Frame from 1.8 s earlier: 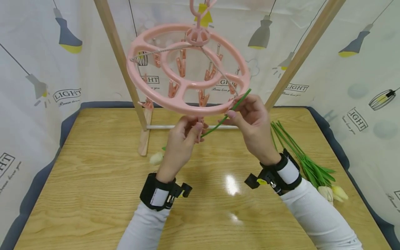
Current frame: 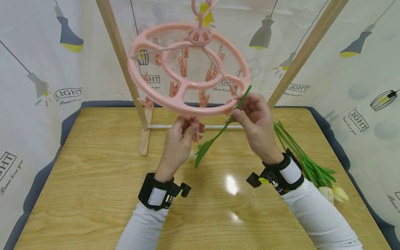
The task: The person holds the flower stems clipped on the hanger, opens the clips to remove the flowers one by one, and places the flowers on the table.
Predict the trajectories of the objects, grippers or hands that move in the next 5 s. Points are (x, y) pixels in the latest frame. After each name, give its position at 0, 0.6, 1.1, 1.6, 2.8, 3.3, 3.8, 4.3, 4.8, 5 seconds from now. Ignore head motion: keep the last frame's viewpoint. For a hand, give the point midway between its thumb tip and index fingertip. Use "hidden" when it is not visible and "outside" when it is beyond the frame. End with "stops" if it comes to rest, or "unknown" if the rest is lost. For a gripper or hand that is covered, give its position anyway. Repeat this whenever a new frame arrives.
white tulip with green stem: (216, 137) (227, 134) (237, 131) (258, 121) (313, 118) (323, 120) (339, 126) (331, 142) (312, 111) (303, 118)
right hand: (234, 106) (243, 101) (256, 92) (282, 79) (333, 71) (337, 72) (339, 77) (324, 100) (307, 113) (298, 120)

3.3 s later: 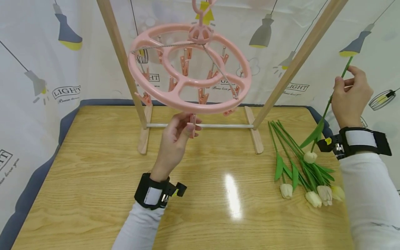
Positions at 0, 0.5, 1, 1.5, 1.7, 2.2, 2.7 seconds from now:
white tulip with green stem: (323, 119) (338, 126) (330, 142) (311, 110) (302, 117) (290, 126) (290, 134)
right hand: (337, 72) (339, 77) (323, 99) (307, 112) (298, 119) (288, 129) (287, 134)

